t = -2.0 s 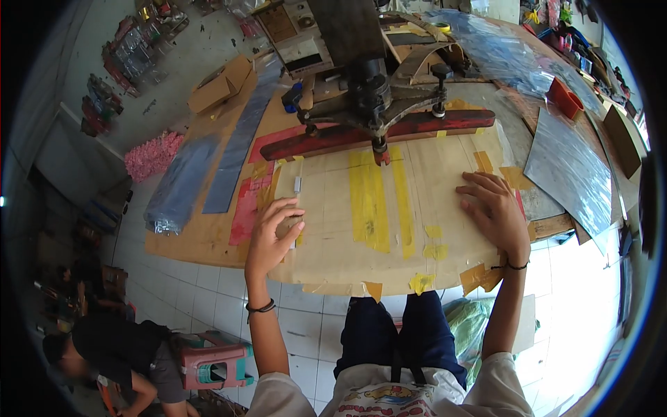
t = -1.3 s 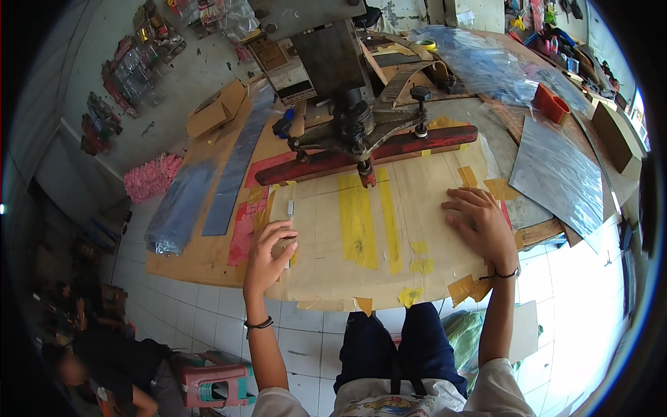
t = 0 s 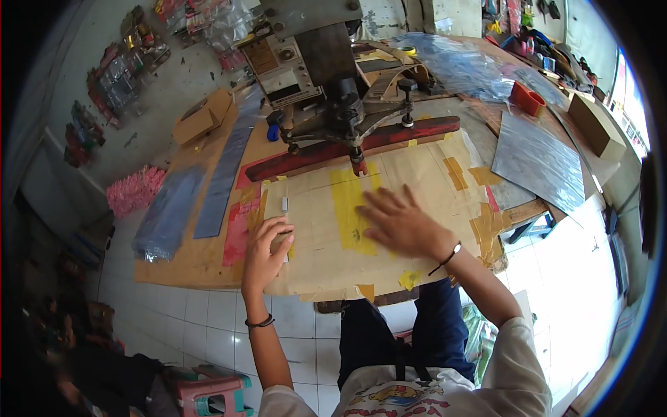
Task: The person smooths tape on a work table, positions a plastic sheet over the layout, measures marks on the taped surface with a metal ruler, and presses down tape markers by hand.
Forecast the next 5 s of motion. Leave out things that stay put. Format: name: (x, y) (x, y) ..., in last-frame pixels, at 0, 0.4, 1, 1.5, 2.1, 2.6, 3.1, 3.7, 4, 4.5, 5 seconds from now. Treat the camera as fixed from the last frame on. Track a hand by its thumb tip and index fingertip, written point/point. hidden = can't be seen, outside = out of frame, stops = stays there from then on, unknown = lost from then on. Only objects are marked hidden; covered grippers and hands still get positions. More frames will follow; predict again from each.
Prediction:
clear plastic sheet: (380, 240) (375, 238) (372, 244) (390, 235) (389, 242) (340, 77) (318, 81) (324, 84) (323, 80) (367, 77) (369, 81)
left hand: (291, 237)/(290, 229) (291, 237)/(290, 228) (330, 245)/(328, 233) (344, 231)/(333, 213) (331, 206)/(325, 207) (213, 65)/(214, 79) (216, 66)/(226, 77) (218, 79)/(233, 90) (218, 90)/(225, 98) (313, 66)/(317, 80) (316, 70)/(319, 84)
right hand: (371, 232)/(366, 204) (382, 228)/(375, 201) (411, 205)/(411, 196) (418, 196)/(424, 187) (418, 175)/(423, 168) outside/(402, 6) (407, 13)/(413, 17) (416, 12)/(415, 15) (414, 11)/(413, 16) (382, 32)/(383, 29) (376, 31)/(380, 40)

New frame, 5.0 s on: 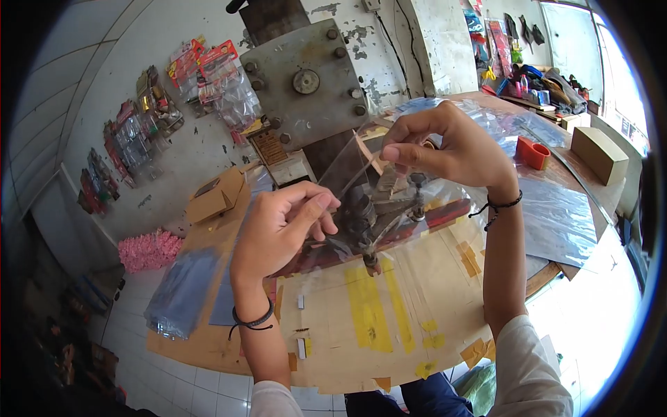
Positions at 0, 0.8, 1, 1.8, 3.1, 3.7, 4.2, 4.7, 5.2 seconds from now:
clear plastic sheet: (380, 208) (383, 212) (388, 184) (345, 185) (370, 194) (390, 197) (380, 193) (349, 208) (344, 211)
left hand: (326, 197)/(331, 207) (340, 206)/(340, 210) (317, 209)/(319, 212) (234, 185)/(246, 194) (256, 224)/(246, 215) (307, 247)/(305, 246) (284, 230)/(280, 231) (260, 226)/(257, 223) (274, 216)/(274, 217)
right hand: (386, 155)/(390, 158) (383, 162)/(388, 162) (416, 105)/(415, 110) (447, 96)/(443, 107) (440, 115)/(430, 115) (416, 102)/(408, 101) (447, 79)/(437, 81) (436, 98)/(435, 107) (408, 118)/(409, 124)

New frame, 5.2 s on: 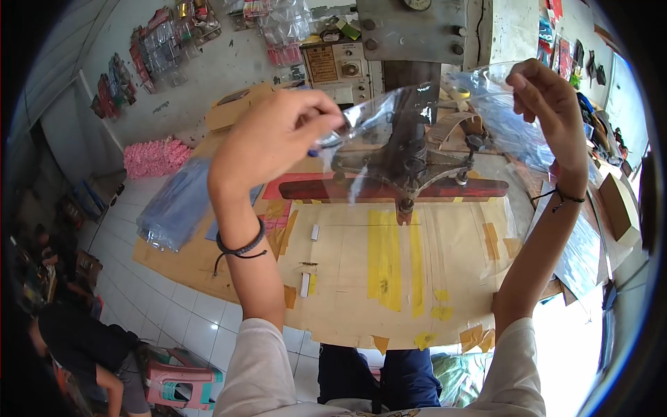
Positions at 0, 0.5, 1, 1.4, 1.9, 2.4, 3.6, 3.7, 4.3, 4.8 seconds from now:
clear plastic sheet: (422, 141) (426, 130) (479, 216) (485, 252) (513, 304) (441, 309) (405, 352) (403, 352) (402, 345) (397, 341)
long metal ruler: hidden hidden (616, 229) (616, 229) (597, 220) (600, 253) (554, 290) (497, 290) (439, 332) (431, 328)
left hand: (337, 123)/(332, 125) (310, 96)/(309, 112) (437, 170)/(441, 160) (425, 133)/(426, 147) (484, 252)/(475, 253) (392, 248)/(408, 245) (349, 313)/(367, 306) (350, 314)/(368, 307) (352, 312)/(373, 304) (353, 309)/(372, 306)
right hand: (513, 77)/(507, 83) (530, 82)/(520, 86) (486, 141)/(478, 130) unknown

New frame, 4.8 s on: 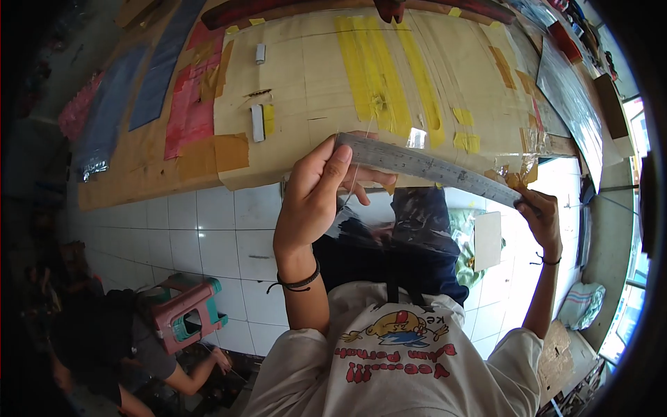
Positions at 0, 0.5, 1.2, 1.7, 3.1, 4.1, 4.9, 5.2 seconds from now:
clear plastic sheet: (422, 188) (421, 185) (420, 177) (422, 178) (453, 111) (411, 114) (387, 85) (390, 87)
long metal ruler: (443, 172) (439, 170) (439, 170) (437, 171) (521, 111) (456, 145) (458, 160) (457, 160)
left hand: (343, 142)/(370, 136) (346, 144)/(368, 137) (345, 142)/(371, 139) (347, 144)/(373, 139) (370, 28)/(351, 5) (331, 77)/(322, 45) (347, 167)/(327, 138) (346, 165)/(328, 137)
right hand: (518, 206)/(517, 188) (519, 195)/(513, 176) (522, 196)/(516, 175) (519, 194)/(514, 175) (577, 206)/(570, 202) (543, 183)/(541, 154) (539, 150)/(535, 116) (538, 142)/(534, 112)

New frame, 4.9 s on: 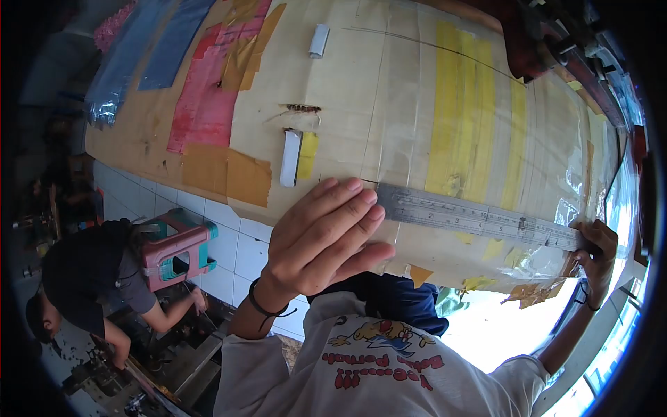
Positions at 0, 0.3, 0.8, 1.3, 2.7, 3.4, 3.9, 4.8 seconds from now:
clear plastic sheet: (479, 167) (480, 170) (482, 170) (477, 168) (484, 178) (485, 169) (494, 178) (497, 217)
long metal ruler: (495, 222) (495, 222) (499, 218) (504, 226) (500, 213) (502, 222) (502, 221) (511, 220)
left hand: (386, 246)/(377, 208) (386, 242)/(378, 207) (384, 239)/(378, 209) (385, 242)/(382, 210) (383, 241)/(376, 215) (373, 240)/(379, 220) (405, 245)/(410, 199) (391, 268)/(376, 215)

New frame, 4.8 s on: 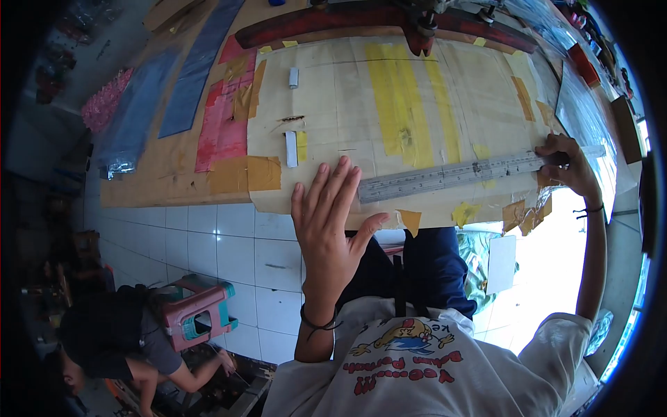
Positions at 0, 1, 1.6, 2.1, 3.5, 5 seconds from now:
clear plastic sheet: (443, 146) (433, 140) (433, 140) (432, 141) (463, 151) (475, 152)
long metal ruler: (479, 170) (479, 177) (479, 182) (478, 185) (586, 221) (493, 166)
left hand: (381, 212)/(355, 169) (382, 197)/(350, 185) (379, 196)/(349, 188) (378, 195)/(348, 188) (402, 223)/(413, 207) (445, 213)/(453, 171)
right hand: (545, 174)/(544, 153) (544, 184)/(548, 157) (542, 190)/(546, 162) (540, 190)/(543, 167) (547, 248)/(529, 232) (517, 265)/(521, 235)

